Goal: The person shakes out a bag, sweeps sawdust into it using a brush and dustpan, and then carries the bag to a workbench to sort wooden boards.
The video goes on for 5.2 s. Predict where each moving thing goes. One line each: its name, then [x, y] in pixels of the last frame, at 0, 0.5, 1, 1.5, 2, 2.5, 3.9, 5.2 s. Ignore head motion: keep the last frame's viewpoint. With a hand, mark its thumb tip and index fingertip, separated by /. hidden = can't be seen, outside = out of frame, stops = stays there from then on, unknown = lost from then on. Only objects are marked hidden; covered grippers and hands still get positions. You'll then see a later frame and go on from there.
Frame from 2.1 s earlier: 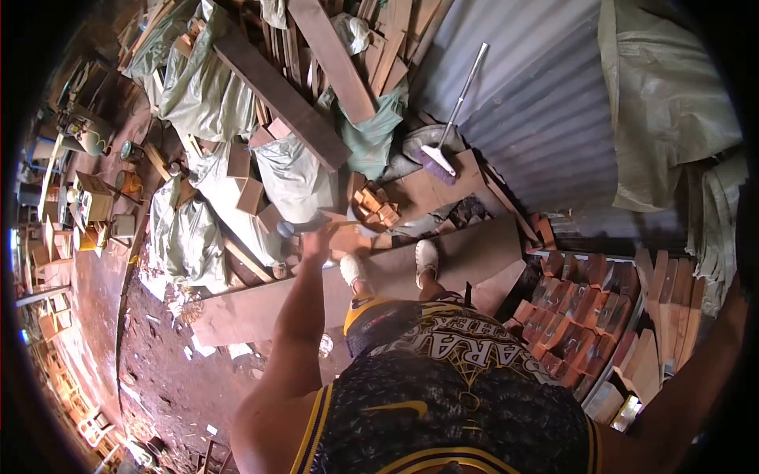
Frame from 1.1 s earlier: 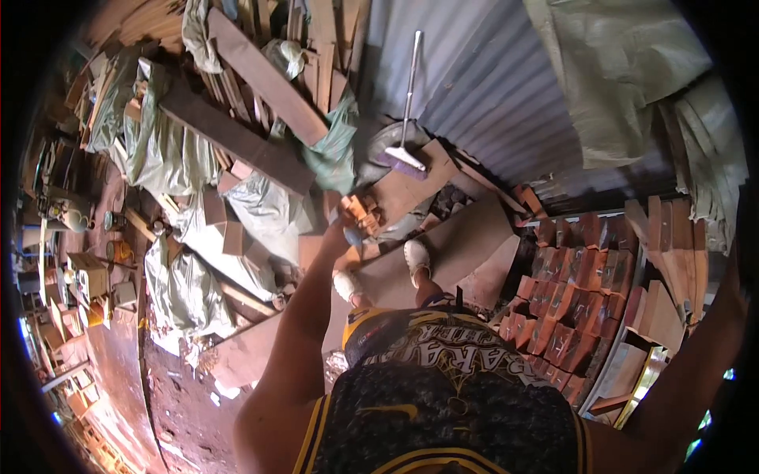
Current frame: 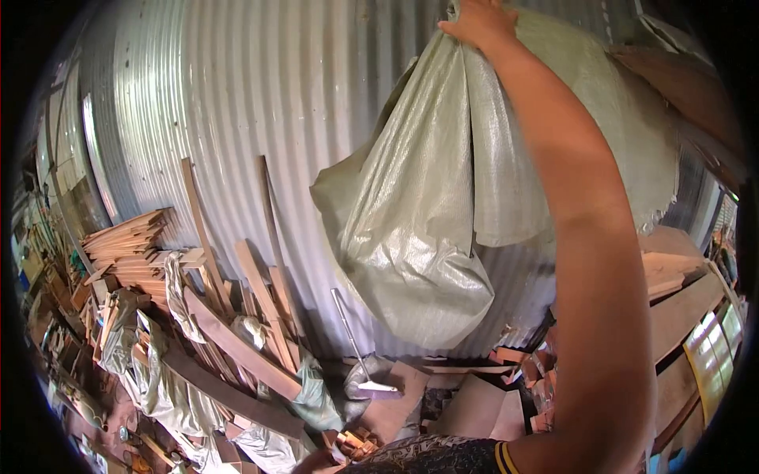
green woven sack: [409, 219] [432, 212] [373, 176] [360, 190] [240, 214] [210, 389] outside outside
left hand: [337, 451]/[336, 445] [455, 55]/[438, 55] [427, 16]/[412, 20] [408, 13]/[388, 18] [94, 214]/[94, 212] [120, 363]/[121, 364] outside unknown
right hand: [456, 22]/outside [470, 12]/[466, 0] [492, 16]/[481, 5] [523, 8]/outside [536, 16]/outside [259, 236]/[240, 209] [210, 472]/outside outside

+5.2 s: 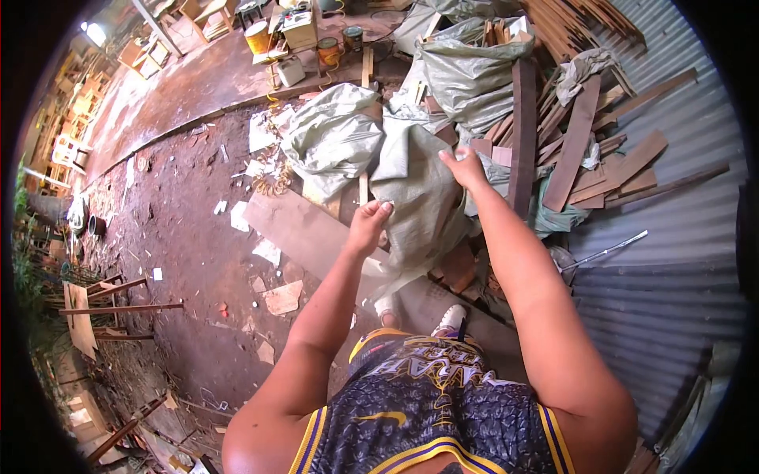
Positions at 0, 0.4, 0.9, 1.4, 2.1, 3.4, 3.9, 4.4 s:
green woven sack: [417, 201] [446, 180] [451, 222] [425, 207] [428, 232] [411, 263] [427, 231] [430, 222]
left hand: [390, 205]/[394, 210] [429, 191]/[437, 195] [376, 172]/[370, 170] [320, 173]/[321, 165] [389, 204]/[420, 207] [352, 224]/[359, 230] [349, 215]/[351, 211] [378, 226]/[374, 233]
right hand: [440, 153]/[454, 153] [444, 207]/[446, 201] [528, 208]/[541, 193] [513, 196]/[505, 191] [434, 251]/[443, 268] [483, 297]/[467, 293] [541, 274]/[538, 275] [534, 283]/[535, 284]

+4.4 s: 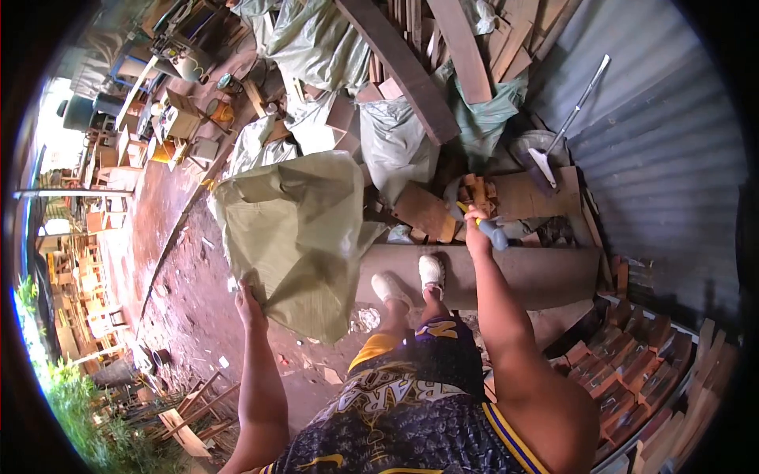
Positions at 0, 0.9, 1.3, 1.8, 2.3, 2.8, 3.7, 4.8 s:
green woven sack: [294, 237] [341, 220] [368, 214] [355, 231] [330, 224] [337, 283] [333, 249] [370, 260]
dustpan with long yellow handle: [470, 199] [495, 209] [486, 197] [327, 271] [224, 335] [231, 336] [247, 279] [498, 192]
pile of small wood offcuts: [477, 192] [506, 199] [476, 192] [219, 337] [197, 361] [197, 363] hidden hidden
left hand: [238, 281]/[249, 282] [273, 252]/[277, 259] [314, 244]/[326, 254] [323, 244]/[340, 245] [253, 317]/[265, 301] [249, 318]/[260, 307] [262, 298]/[262, 287] [324, 298]/[322, 304]
right hand: [468, 216]/[469, 217] [488, 244]/[490, 244] [556, 306]/[556, 312] [333, 239]/[336, 237] [177, 333]/[185, 321] [192, 332]/[199, 323] [226, 338]/[228, 332] [585, 86]/[576, 86]

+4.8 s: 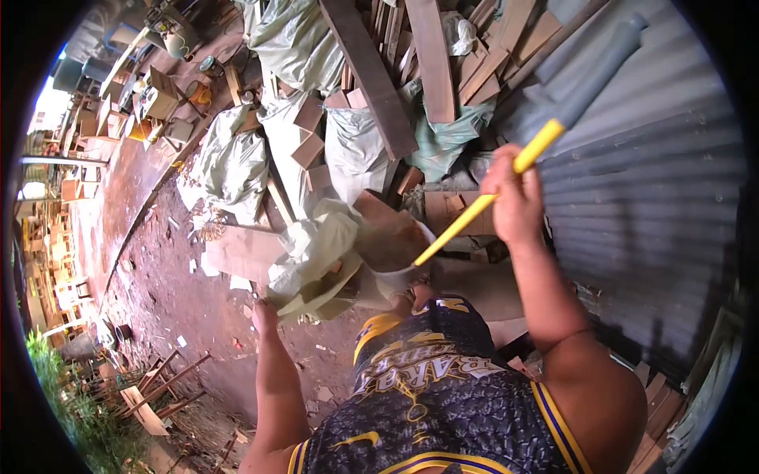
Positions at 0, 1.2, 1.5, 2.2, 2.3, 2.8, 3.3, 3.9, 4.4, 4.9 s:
green woven sack: [318, 261] [344, 257] stops
dustpan with long yellow handle: [394, 249] [442, 206] [448, 199] [451, 207] [447, 211] [423, 228] [438, 226] [457, 223] [386, 255] [266, 292]
purple broom with metal handle: [477, 196] [477, 196] [514, 163] [490, 187] [473, 201] [478, 217] [490, 221] [514, 198] [512, 220] [393, 317]
small wooden block: hidden [460, 204] [460, 204] [460, 204] [460, 204] [460, 204] [460, 204] [434, 223] [365, 239] [289, 230]
left hand: [269, 298]/[268, 302] [422, 256]/[417, 254] [425, 250]/[421, 251] [449, 253]/[442, 253] [446, 255]/[439, 255] [436, 260]/[430, 261] [433, 259]/[429, 262] [417, 268]/[415, 272] [310, 371]/[316, 371] [283, 387]/[285, 383]
right hand: [504, 158]/[496, 155] [517, 162]/[517, 157] [555, 141]/[556, 134] [511, 259]/[512, 252] [491, 266]/[491, 260] [494, 271]/[495, 271] [511, 283]/[511, 280] [548, 256]/[550, 246] [571, 189]/[569, 187] [522, 271]/[503, 264]

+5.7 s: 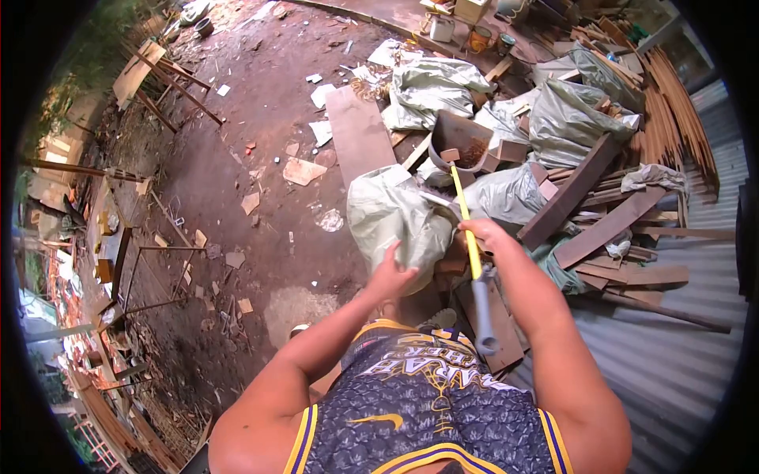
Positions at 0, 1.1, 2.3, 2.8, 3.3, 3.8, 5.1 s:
green woven sack: [397, 219] [408, 222] [348, 209] [342, 210] [370, 211] [404, 222] [440, 245]
dustpan with long yellow handle: [458, 145] [479, 227] [412, 210] [408, 177] [500, 229] [550, 334] [584, 323]
purple broom with metal handle: [445, 204] [507, 267] [457, 178] [459, 161] [513, 270] [526, 365] [549, 338]
small wooden block: [451, 154] [464, 253] hidden hidden hidden hidden hidden
left hand: [415, 269]/[397, 245] [408, 163]/[413, 164] [280, 177]/[286, 174] [281, 198]/[298, 192] [287, 187]/[296, 181] [343, 196]/[346, 191] [402, 230]/[400, 223]
right hand: [457, 226]/[458, 231] [520, 382]/[527, 377] [517, 315]/[517, 312] [488, 305]/[491, 298] [547, 340]/[550, 337] [561, 379]/[561, 383] [609, 377]/[606, 385]

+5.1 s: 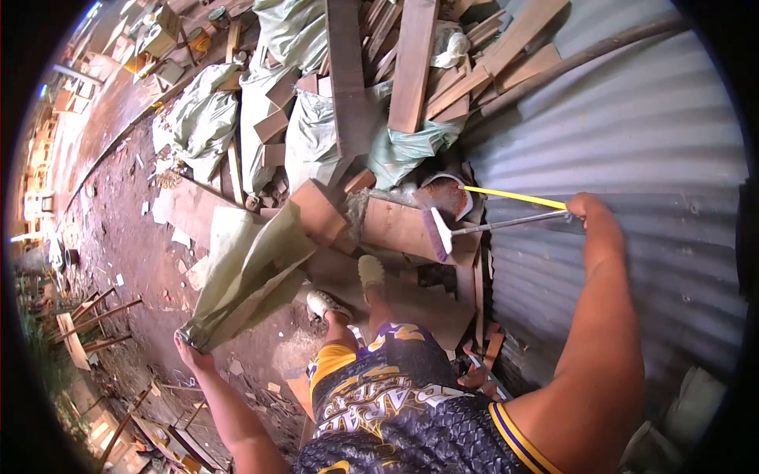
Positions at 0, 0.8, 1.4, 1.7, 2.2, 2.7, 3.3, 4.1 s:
green woven sack: [249, 273] [244, 275] [179, 309] [171, 331] [137, 247] [102, 321] [96, 376] [111, 391]
dustpan with long yellow handle: [444, 197] [439, 198] [181, 371] [181, 371] hidden hidden hidden hidden
purple broom with metal handle: [441, 232] [464, 244] [464, 244] hidden hidden hidden hidden hidden
left hand: [179, 333]/[180, 324] [177, 336]/[178, 329] [137, 303]/[144, 297] [93, 320]/[97, 315] [229, 412]/[232, 413] [170, 392]/[176, 397] [95, 369]/[94, 376] [108, 400]/[110, 396]
right hand: [569, 207]/[577, 216] [569, 192]/[581, 185] [290, 281]/[277, 234] [158, 262]/[161, 251] [101, 213]/[106, 212] [83, 314]/[86, 318] [92, 376]/[92, 379] [83, 378]/[83, 378]

